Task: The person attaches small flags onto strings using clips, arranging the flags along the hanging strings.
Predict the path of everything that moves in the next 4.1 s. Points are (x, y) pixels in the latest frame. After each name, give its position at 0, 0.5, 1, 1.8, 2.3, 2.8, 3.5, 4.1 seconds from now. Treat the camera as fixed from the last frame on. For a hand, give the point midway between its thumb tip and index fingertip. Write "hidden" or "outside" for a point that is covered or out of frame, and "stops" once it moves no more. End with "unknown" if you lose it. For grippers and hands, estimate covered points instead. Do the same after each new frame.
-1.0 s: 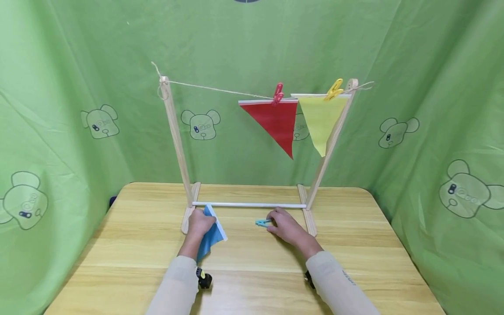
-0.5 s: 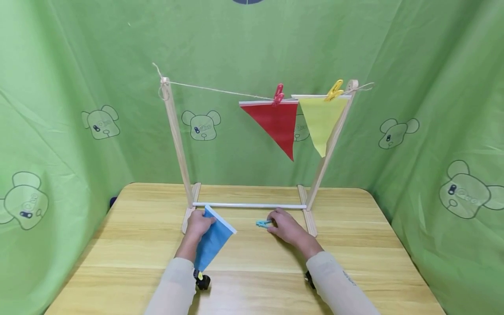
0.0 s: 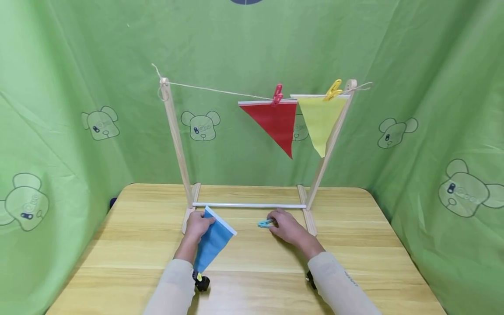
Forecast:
blue triangular flag: (215, 239) (216, 239) (217, 238) (222, 231) (224, 228) (223, 217) (223, 208) (223, 199)
light blue clothespin: (265, 224) (266, 224) (267, 220) (273, 214) (272, 212) (272, 203) (270, 194) (271, 180)
left hand: (226, 219) (226, 218) (228, 216) (231, 209) (232, 203) (230, 196) (230, 189) (230, 181)
right hand: (280, 223) (281, 222) (281, 220) (287, 215) (287, 214) (287, 204) (287, 195) (288, 182)

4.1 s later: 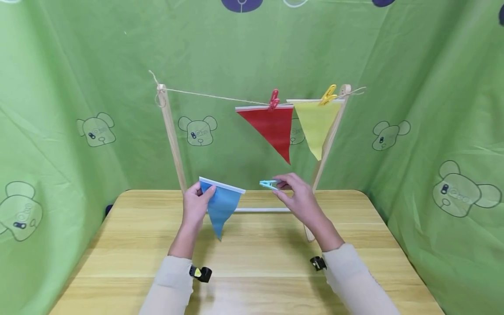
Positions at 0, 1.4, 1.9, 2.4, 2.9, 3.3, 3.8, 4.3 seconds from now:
blue triangular flag: (221, 204) (217, 182) (216, 177) (215, 169) (215, 161) (214, 155) (213, 147) (213, 141)
light blue clothespin: (269, 184) (267, 164) (266, 157) (264, 149) (260, 133) (254, 125) (245, 115) (240, 99)
left hand: (228, 186) (220, 163) (218, 155) (215, 147) (215, 138) (212, 131) (211, 125) (210, 118)
right hand: (286, 186) (285, 166) (283, 159) (282, 151) (280, 134) (274, 126) (263, 116) (258, 97)

